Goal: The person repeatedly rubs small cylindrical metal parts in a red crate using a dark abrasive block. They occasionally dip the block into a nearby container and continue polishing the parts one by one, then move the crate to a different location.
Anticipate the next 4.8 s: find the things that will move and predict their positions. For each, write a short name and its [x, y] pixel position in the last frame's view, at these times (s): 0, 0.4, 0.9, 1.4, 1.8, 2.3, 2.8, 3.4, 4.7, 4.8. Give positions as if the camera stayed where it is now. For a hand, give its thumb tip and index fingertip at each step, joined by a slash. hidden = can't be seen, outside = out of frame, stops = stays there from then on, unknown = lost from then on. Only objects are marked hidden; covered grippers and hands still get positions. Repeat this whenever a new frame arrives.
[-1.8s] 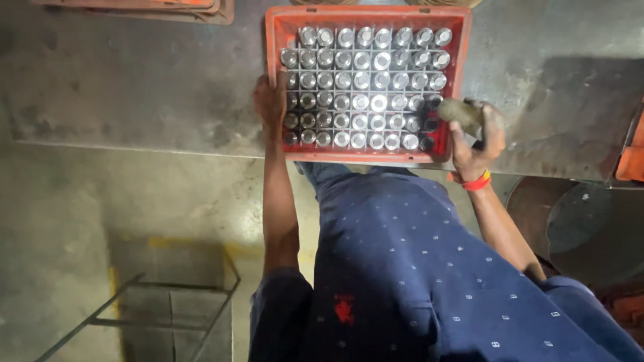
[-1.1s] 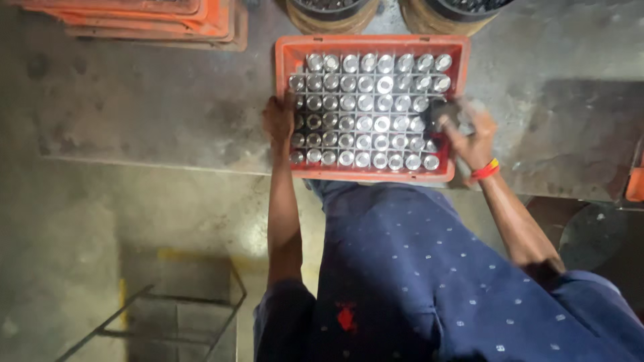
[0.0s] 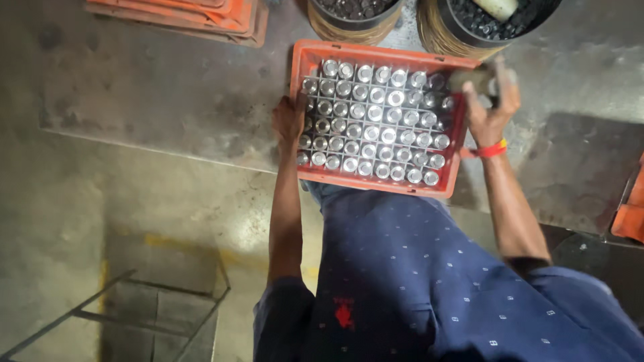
red crate of capped metal cylinders: [380, 121] [381, 119] [385, 120] [388, 118] [387, 118] [390, 115] [390, 115] [390, 113] [396, 112] [396, 112]
cream cylindrical block: [473, 80] [473, 76] [431, 63] [443, 76] [436, 88] [443, 107] [439, 126] [428, 151] [398, 136] [376, 144]
left hand: [307, 86]/[295, 101] [309, 88]/[296, 103] [309, 91]/[298, 105] [314, 91]/[299, 102] [314, 89]/[299, 105] [316, 90]/[302, 104] [317, 89]/[302, 101] [317, 90]/[299, 95] [322, 90]/[304, 94] [323, 90]/[306, 94]
right hand: [459, 87]/[478, 66] [470, 73]/[494, 51] [421, 68]/[438, 41] [428, 84]/[443, 63] [425, 92]/[440, 70] [433, 109]/[454, 90] [422, 132]/[438, 118] [424, 154]/[443, 141] [385, 143]/[395, 127] [371, 149]/[377, 131]

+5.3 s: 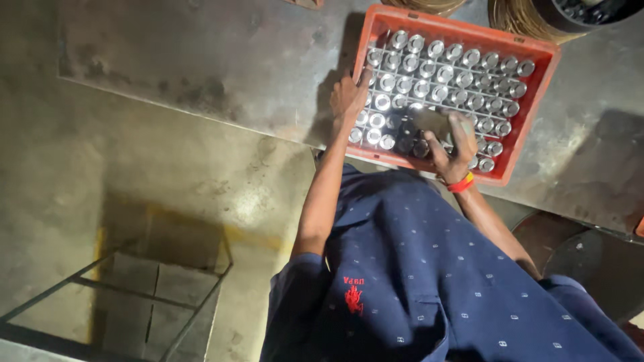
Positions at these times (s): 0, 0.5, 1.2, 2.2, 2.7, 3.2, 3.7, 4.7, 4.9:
cream cylindrical block: [439, 123] [451, 99] [467, 83] [466, 34] [464, 28] [426, 28] [437, 53] [419, 92] [428, 101]
left hand: [372, 67]/[347, 68] [373, 65]/[350, 74] [371, 69]/[348, 69] [369, 73]/[335, 49] [370, 72]/[336, 50] [375, 70]/[343, 48] [374, 69]/[346, 51] [374, 61]/[358, 66] [374, 61]/[358, 64]
right hand: [420, 135]/[433, 122] [429, 108]/[439, 95] [456, 89]/[478, 66] [447, 39]/[463, 11] [454, 38]/[482, 10] [410, 33]/[423, 2] [423, 60]/[438, 32] [402, 104]/[413, 83] [413, 111]/[422, 88]

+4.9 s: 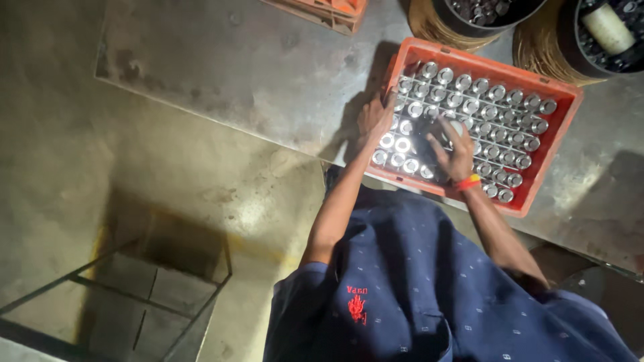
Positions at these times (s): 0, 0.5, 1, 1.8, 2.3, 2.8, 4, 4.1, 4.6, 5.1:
cream cylindrical block: [449, 129] [438, 147] [437, 168] [429, 137] [401, 151] [415, 119] [437, 69] [450, 67] [466, 57] [427, 175]
left hand: [398, 87]/[380, 88] [399, 85]/[380, 86] [399, 85]/[381, 89] [393, 82]/[380, 90] [394, 88]/[384, 89] [393, 88]/[381, 85] [392, 87]/[380, 96] [393, 87]/[380, 95] [389, 86]/[377, 96] [381, 92]/[380, 98]
right hand: [433, 137]/[444, 116] [427, 152]/[438, 140] [426, 175]/[448, 166] [415, 144]/[427, 129] [392, 164]/[390, 149] [403, 129]/[407, 114] [420, 73]/[436, 45] [447, 65]/[476, 37] [456, 44]/[487, 13] [416, 184]/[420, 167]

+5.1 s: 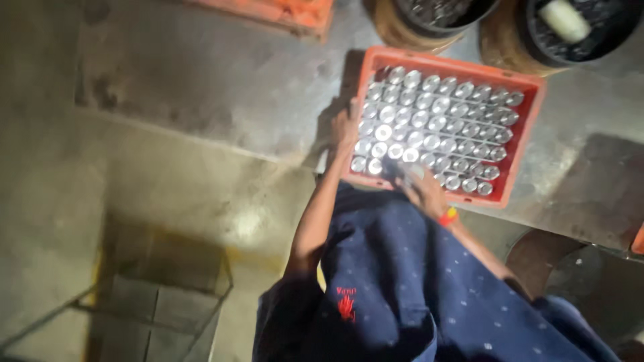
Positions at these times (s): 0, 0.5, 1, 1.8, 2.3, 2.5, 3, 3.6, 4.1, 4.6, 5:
red crate of capped metal cylinders: [442, 127] [422, 131] [417, 130] [413, 130] [385, 135] [374, 130] [392, 171] [550, 213] outside outside outside
cream cylindrical block: [411, 173] [507, 173] [453, 115] [448, 7] stops
left hand: [358, 96]/[359, 101] [341, 95]/[340, 104] [351, 112]/[326, 93] [356, 118]/[329, 90] [335, 95]/[325, 98] [321, 98]/[318, 107] [344, 140]/[340, 147] [476, 172]/[467, 168] outside/[627, 174] outside outside/[641, 166]
right hand: [401, 182]/[403, 165] [495, 179]/[526, 173] [433, 127]/[442, 106] [445, 166]/[447, 153] [463, 123]/[469, 122] [450, 125]/[454, 125] [454, 189]/[450, 190] outside outside outside outside

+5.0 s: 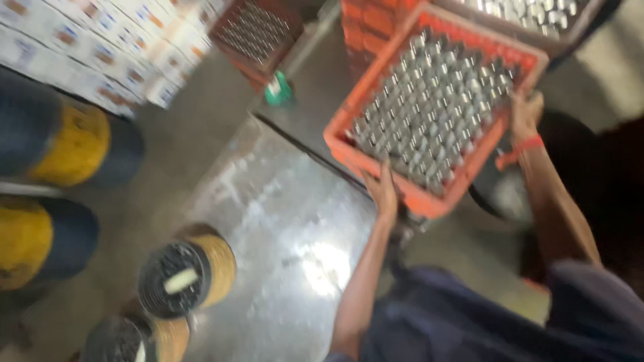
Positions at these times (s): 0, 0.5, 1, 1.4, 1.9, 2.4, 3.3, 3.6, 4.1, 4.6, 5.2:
red crate of capped metal cylinders: [435, 111] [443, 115] [443, 115] [444, 120] [441, 106] [443, 107] [445, 93] hidden hidden hidden hidden
left hand: [388, 163]/[363, 169] [390, 162]/[366, 163] [408, 166]/[371, 171] [410, 175]/[374, 174] [401, 165]/[369, 166] [414, 162]/[369, 154] outside outside outside outside outside
right hand: [506, 75]/[528, 75] [513, 82]/[539, 74] [401, 53]/[395, 22] [401, 49]/[400, 29] [406, 32]/[386, 20] [399, 62]/[393, 35] [362, 314]/[343, 301] [330, 346]/[316, 343] outside outside/[91, 358] outside/[101, 342]

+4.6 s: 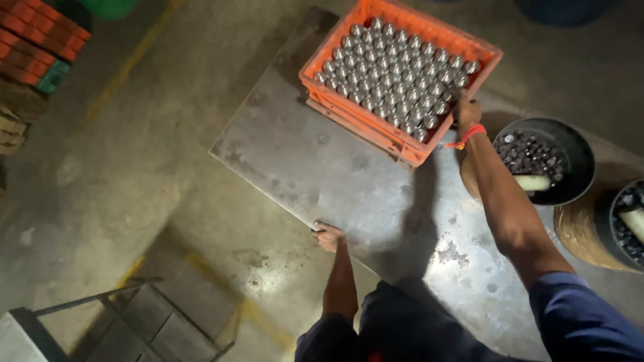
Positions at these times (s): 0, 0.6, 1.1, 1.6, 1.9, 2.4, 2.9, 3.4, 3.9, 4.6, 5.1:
orange-red crate of metal cylinders: [399, 75] [402, 77] [403, 71] [398, 89] [401, 141] [410, 238] [467, 308] [500, 299] [503, 291] [515, 293] [514, 291]
left hand: [315, 209]/[304, 231] [310, 214]/[304, 227] [339, 31]/[326, 21] [376, 21]/[357, 34] [389, 69]/[377, 72] [354, 182]/[344, 180] [404, 251]/[396, 249] [429, 235]/[425, 236] [439, 228]/[428, 227] [461, 226]/[436, 226] [445, 229]/[431, 222]
right hand: [458, 71]/[461, 90] [461, 82]/[466, 91] [464, 94]/[456, 88] [461, 131]/[455, 126] [428, 212]/[431, 201] [464, 289]/[456, 287] [535, 345]/[529, 361] [568, 322]/[566, 333] [602, 217]/[599, 212] [589, 202]/[599, 195] [625, 197]/[633, 198]

